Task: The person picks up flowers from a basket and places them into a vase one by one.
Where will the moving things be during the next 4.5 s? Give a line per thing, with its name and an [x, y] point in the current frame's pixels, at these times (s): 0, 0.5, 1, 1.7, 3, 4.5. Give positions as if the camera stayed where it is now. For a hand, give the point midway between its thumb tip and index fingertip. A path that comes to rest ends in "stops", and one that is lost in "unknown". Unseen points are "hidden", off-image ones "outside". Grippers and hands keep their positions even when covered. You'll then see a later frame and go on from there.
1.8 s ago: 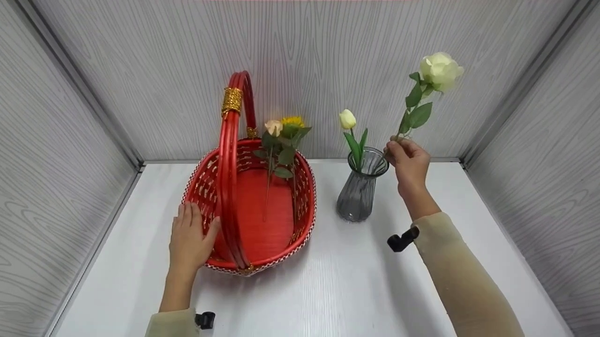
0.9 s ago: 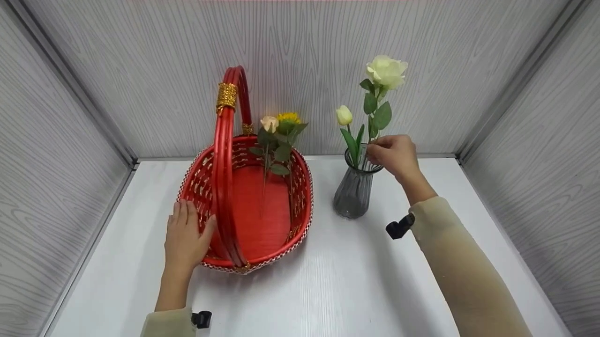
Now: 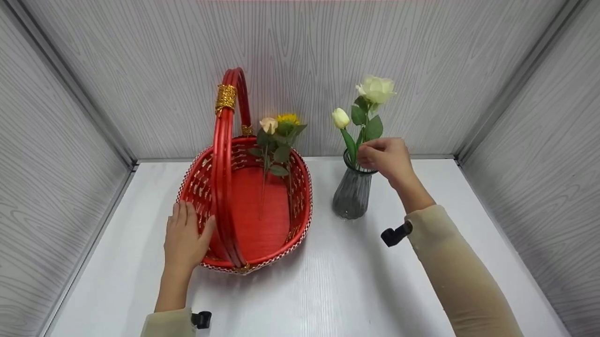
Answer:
right hand: [355, 145] [316, 159] [291, 174] [285, 166] [280, 165] [275, 174]

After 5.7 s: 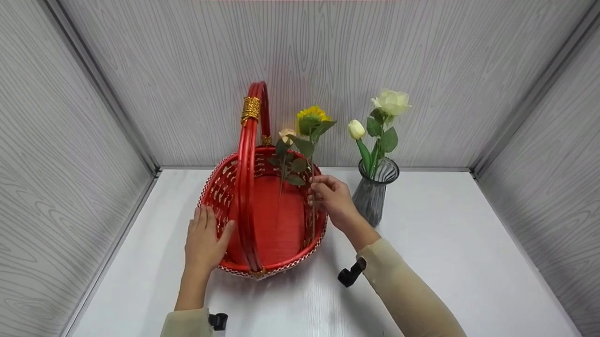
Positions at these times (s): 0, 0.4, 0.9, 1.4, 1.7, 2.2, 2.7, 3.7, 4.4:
yellow sunflower: [311, 150] [316, 145] [337, 139] [365, 135] [380, 137] [402, 128] [433, 115] [459, 106] [435, 113]
right hand: [307, 180] [311, 180] [328, 179] [348, 176] [362, 170] [380, 167] [402, 148] [422, 130] [400, 146]

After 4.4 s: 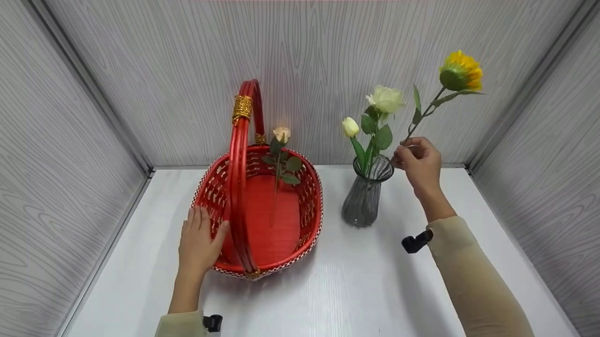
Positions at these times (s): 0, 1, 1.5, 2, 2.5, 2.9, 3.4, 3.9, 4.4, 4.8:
yellow sunflower: [429, 110] [407, 129] [403, 135] [395, 151] stops
right hand: [394, 144] [381, 152] [380, 156] [381, 156] [372, 155] [343, 162] [302, 175] [280, 177] [278, 178] [278, 183]

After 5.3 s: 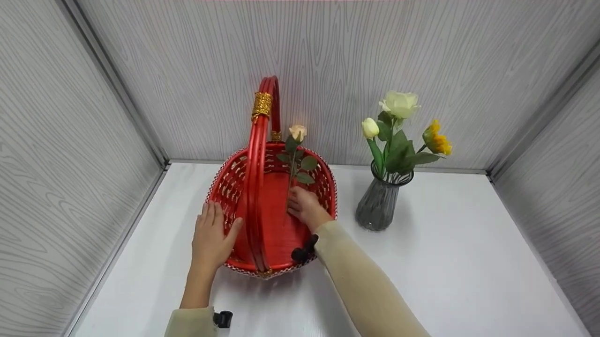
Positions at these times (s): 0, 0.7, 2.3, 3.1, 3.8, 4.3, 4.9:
peach rose: [292, 162] [294, 163] [291, 161] [304, 163] [322, 169] [340, 169] [371, 167]
right hand: [286, 185] [288, 181] [280, 181] [290, 186] [307, 194] [324, 196] [350, 195]

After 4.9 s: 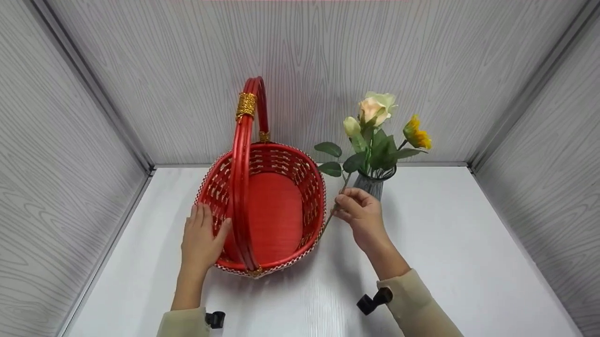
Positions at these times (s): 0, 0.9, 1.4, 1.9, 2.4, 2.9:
peach rose: [354, 163] [447, 114] [379, 134] [358, 142] [355, 153] [353, 152]
right hand: [335, 192] [401, 140] [379, 154] [367, 157] [365, 163] [358, 164]

